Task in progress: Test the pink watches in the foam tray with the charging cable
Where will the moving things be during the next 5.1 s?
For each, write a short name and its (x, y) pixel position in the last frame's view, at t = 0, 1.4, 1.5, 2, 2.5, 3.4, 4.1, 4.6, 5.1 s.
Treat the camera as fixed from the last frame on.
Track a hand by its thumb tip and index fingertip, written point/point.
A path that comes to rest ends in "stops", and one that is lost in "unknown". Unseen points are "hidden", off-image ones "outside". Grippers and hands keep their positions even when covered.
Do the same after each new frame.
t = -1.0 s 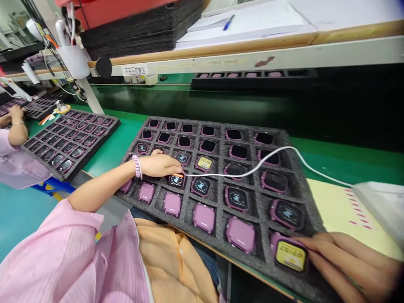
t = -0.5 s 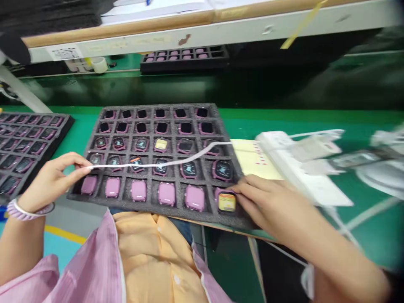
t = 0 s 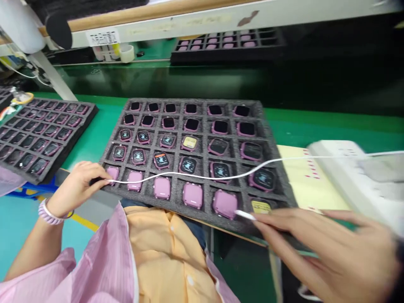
white charging cable: (202, 177) (204, 168) (203, 168) (197, 170) (192, 169) (208, 169) (196, 182) (209, 175) (220, 164)
white charging cable: hidden (233, 193) (240, 185) (196, 190) (194, 186) (189, 182) (193, 185) (172, 189) (165, 180)
pink smartwatch: (193, 194) (193, 194) (193, 194) (194, 198) (187, 194) (189, 190) (185, 195) (175, 197) hidden
left hand: (111, 180)/(112, 181) (114, 167)/(117, 169) (114, 167)/(117, 170) (114, 165)/(117, 173) (115, 163)/(115, 165) (134, 171)/(139, 172) (139, 171)/(142, 179) stops

